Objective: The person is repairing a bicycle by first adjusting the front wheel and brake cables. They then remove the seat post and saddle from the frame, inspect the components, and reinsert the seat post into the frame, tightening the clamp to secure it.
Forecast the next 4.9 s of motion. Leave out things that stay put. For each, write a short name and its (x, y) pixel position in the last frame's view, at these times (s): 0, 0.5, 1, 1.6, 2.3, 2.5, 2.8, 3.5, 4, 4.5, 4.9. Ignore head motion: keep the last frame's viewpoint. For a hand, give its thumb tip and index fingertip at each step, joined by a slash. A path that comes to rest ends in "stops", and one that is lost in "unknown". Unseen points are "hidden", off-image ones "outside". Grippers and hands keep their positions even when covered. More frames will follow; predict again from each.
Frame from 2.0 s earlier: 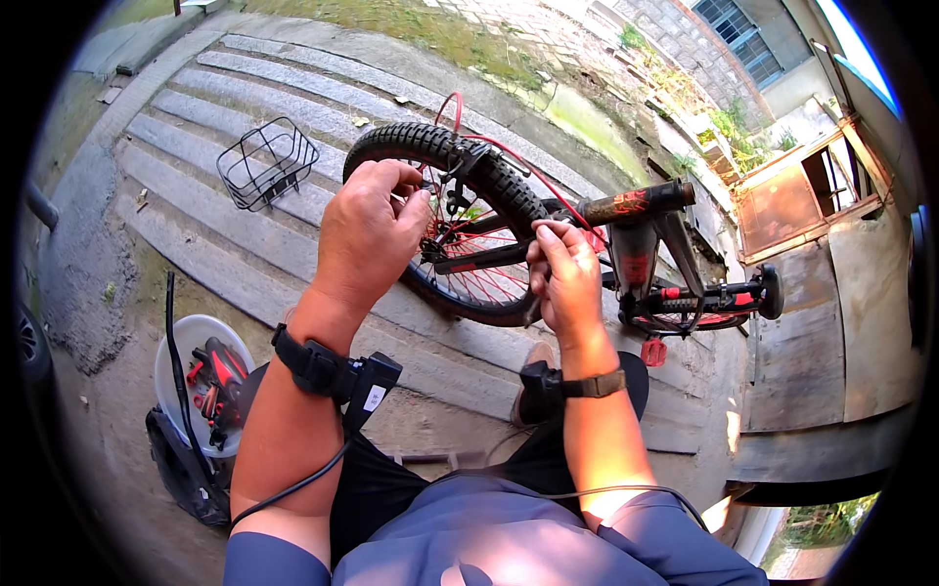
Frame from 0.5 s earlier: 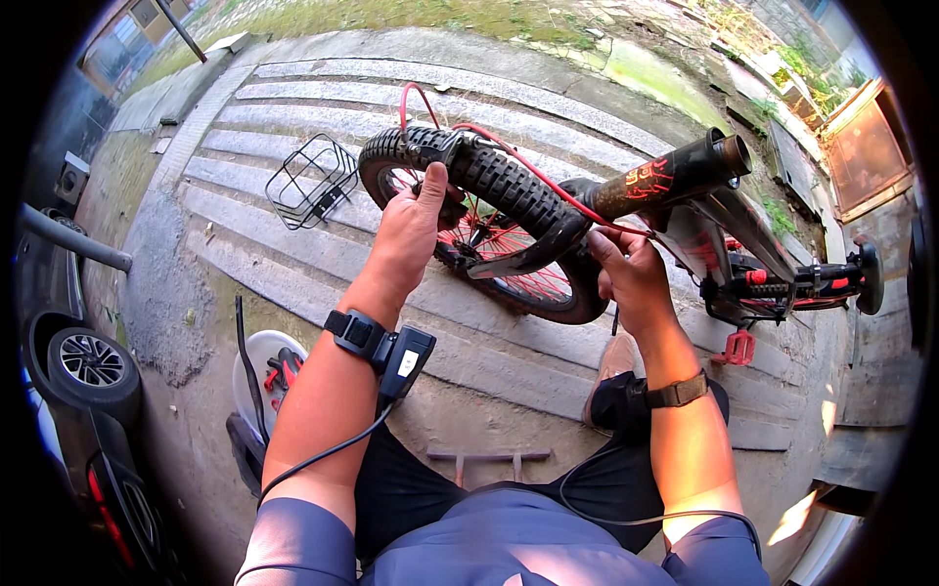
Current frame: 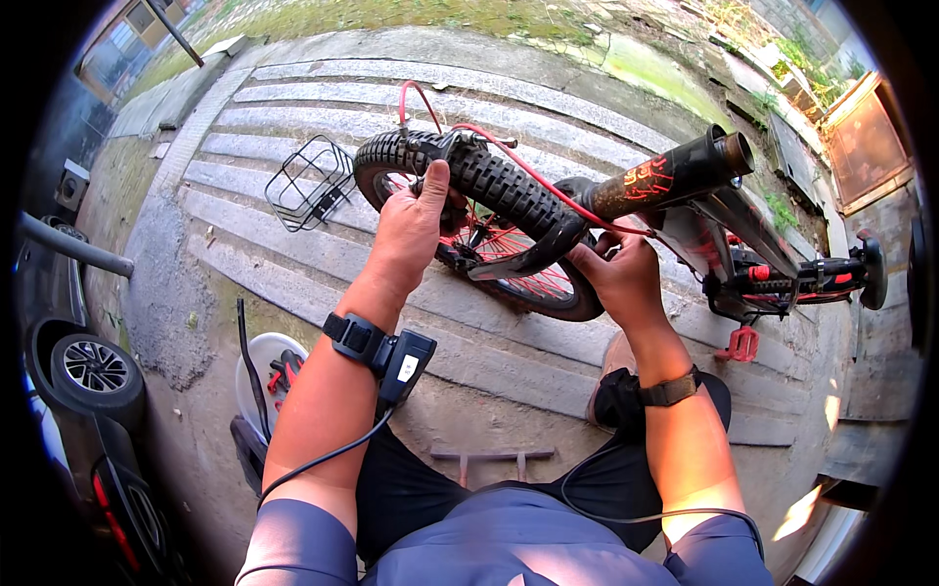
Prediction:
black and red bicycle: (690, 237) (693, 238) (700, 237) (698, 239) (698, 240) (699, 240) (692, 239) (691, 236) (661, 221) (691, 221) (647, 221)
small metal wrench: hidden hidden hidden hidden hidden hidden hidden (518, 403) (511, 405) (482, 406) (392, 406)
brake caliper with red cable: (434, 151) (447, 150) (436, 159) (434, 160) (433, 160) (435, 158) (434, 162) (437, 165) (447, 173) (449, 170) (456, 161)
left hand: (438, 159)/(460, 203) (437, 153)/(455, 201) (465, 190)/(460, 199) (461, 207)/(439, 204) (459, 201)/(448, 196) (461, 200)/(452, 195) (457, 201)/(448, 199) (463, 208)/(451, 206) (466, 227)/(452, 209) (470, 208)/(459, 204) (473, 195)/(469, 187)
right hand: (561, 249)/(589, 237) (562, 248)/(584, 232) (559, 244)/(579, 226) (562, 245)/(583, 229) (561, 244)/(583, 235) (565, 244)/(586, 236) (568, 262)/(579, 275) (492, 364)/(489, 363) (489, 377)/(490, 374) (451, 360)/(454, 351) (461, 122)/(456, 130)

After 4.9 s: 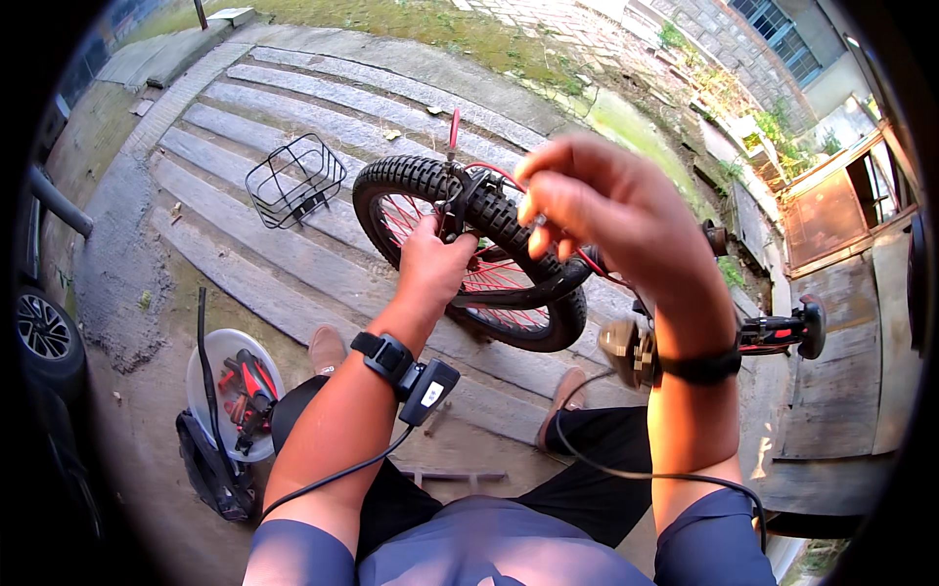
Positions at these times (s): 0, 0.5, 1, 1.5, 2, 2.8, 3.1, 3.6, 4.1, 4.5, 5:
black and red bicycle: (624, 278) (648, 280) (641, 283) (633, 285) (640, 292) (642, 296) (644, 296) (649, 294) (649, 294) (653, 296) (650, 286)
brake caliper with red cable: (459, 198) (464, 204) (489, 210) (501, 220) (507, 225) (517, 230) (528, 232) (528, 231) (539, 234) (542, 233) (501, 204)
left hand: (471, 233)/(464, 223) (474, 240)/(471, 230) (483, 254)/(476, 247) (496, 257)/(483, 251) (498, 263)/(489, 248) (503, 265)/(488, 260) (512, 264)/(493, 251) (525, 267)/(502, 248) (526, 266)/(492, 249) (529, 264)/(494, 255) (502, 257)/(465, 230)
right hand: (541, 189)/(520, 188) (456, 104)/(463, 102) (502, 193)/(511, 214) (499, 235)/(495, 248) (505, 241)/(500, 256) (507, 245)/(501, 261) (517, 249)/(505, 261) (543, 248)/(500, 248) (507, 217)/(507, 251) (513, 207)/(519, 244) (523, 103)/(531, 103)

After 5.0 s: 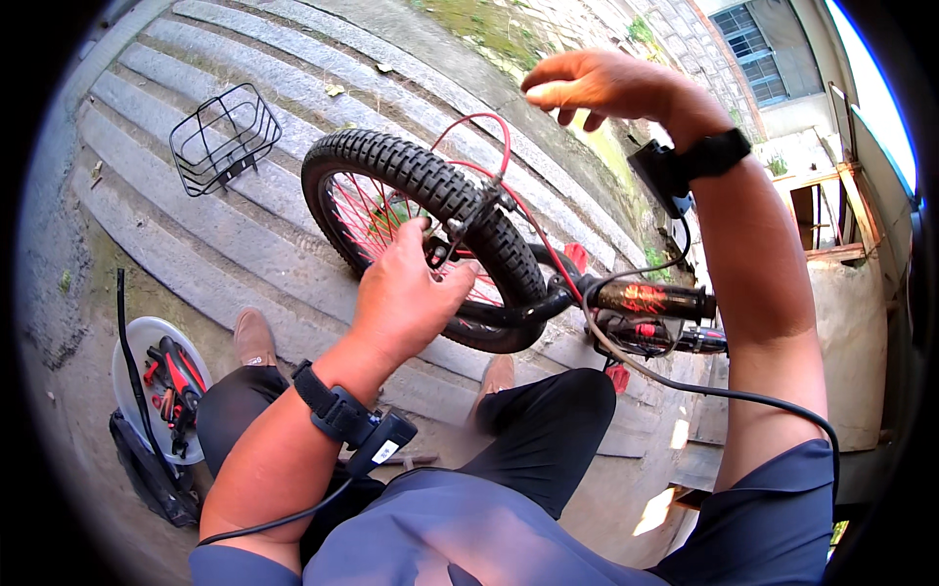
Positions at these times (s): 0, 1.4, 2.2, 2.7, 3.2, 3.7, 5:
black and red bicycle: (616, 311) (638, 324) (634, 314) (625, 309) (630, 312) (630, 315) (622, 310)
brake caliper with red cable: (478, 209) (459, 195) stops
left hand: (468, 265)/(425, 224) (431, 269)/(404, 225) (453, 271)/(429, 245) (506, 288)/(488, 276) (544, 244)/(532, 252) (522, 249)/(514, 251) (498, 262)/(493, 265)

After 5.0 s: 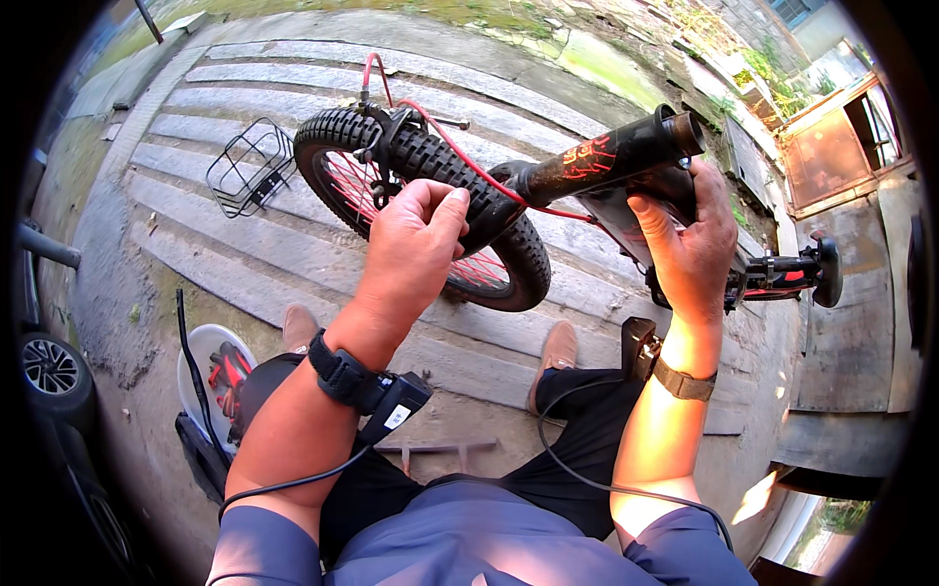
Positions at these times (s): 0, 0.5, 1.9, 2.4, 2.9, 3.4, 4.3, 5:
black and red bicycle: (624, 217) (621, 217) (656, 221) (631, 213) (661, 223) stops
left hand: (463, 192)/(465, 199) (455, 211)/(456, 216) (401, 250)/(425, 220) (418, 251)/(427, 225) (446, 238)/(435, 227) (445, 231)/(436, 227) (449, 234)/(440, 230) (447, 238)/(438, 231)
right hand: (620, 199)/(671, 158) (619, 199)/(670, 160) (587, 194)/(649, 157) unknown

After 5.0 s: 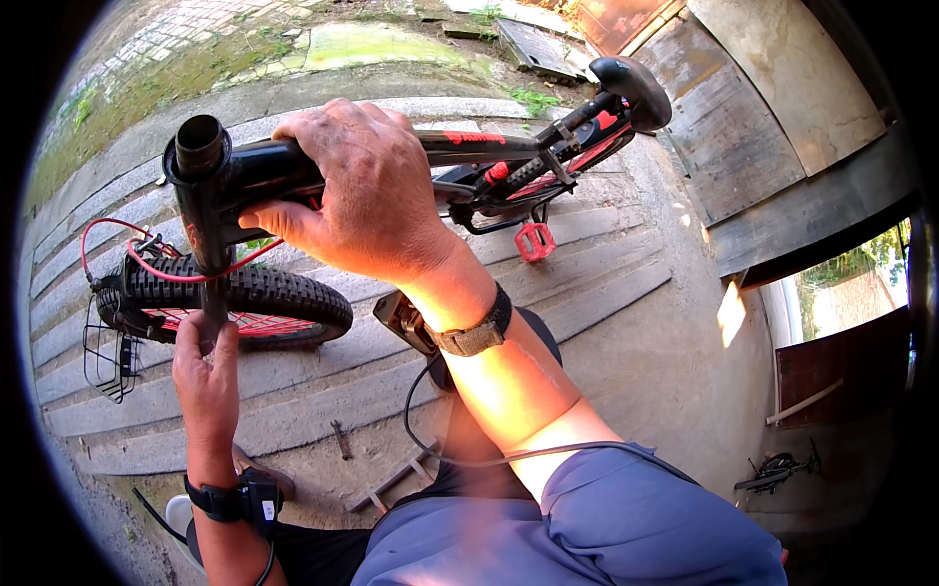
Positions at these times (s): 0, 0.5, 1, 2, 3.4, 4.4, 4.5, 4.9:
black and red bicycle: (384, 176) (372, 189) (368, 181) (171, 252) (209, 226) (221, 224) (217, 226) (222, 239)
left hand: (225, 325)/(219, 321) (238, 333)/(221, 327) (242, 328)/(227, 329) (107, 375)/(103, 376) (137, 361)/(129, 364) (112, 359)/(105, 360) (111, 358)/(106, 360) (114, 366)/(107, 359)
right hand: (258, 222)/(285, 140) (447, 170)/(464, 127) (490, 151)/(501, 140) (285, 169)/(289, 157) (330, 152)/(343, 143) (319, 181)/(328, 144) (322, 181)/(330, 143) (331, 186)/(337, 153)

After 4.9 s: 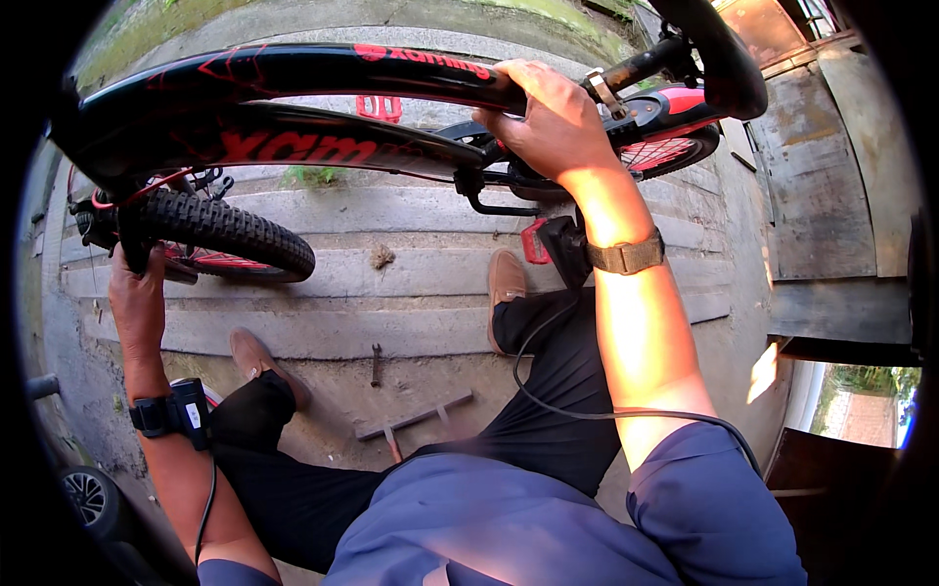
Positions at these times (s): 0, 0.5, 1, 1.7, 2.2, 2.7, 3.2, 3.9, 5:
black and red bicycle: (330, 132) (334, 133) (346, 138) (363, 126) (364, 133) (363, 135) (365, 131) (366, 129) (358, 132)
right hand: (480, 114)/(496, 81) (483, 121)/(499, 76) (615, 128)/(612, 123) (585, 44)/(582, 70) (580, 64)/(582, 70) (581, 67)/(583, 73) (584, 53)/(609, 75) (584, 62)/(604, 71) (578, 69)/(599, 64)

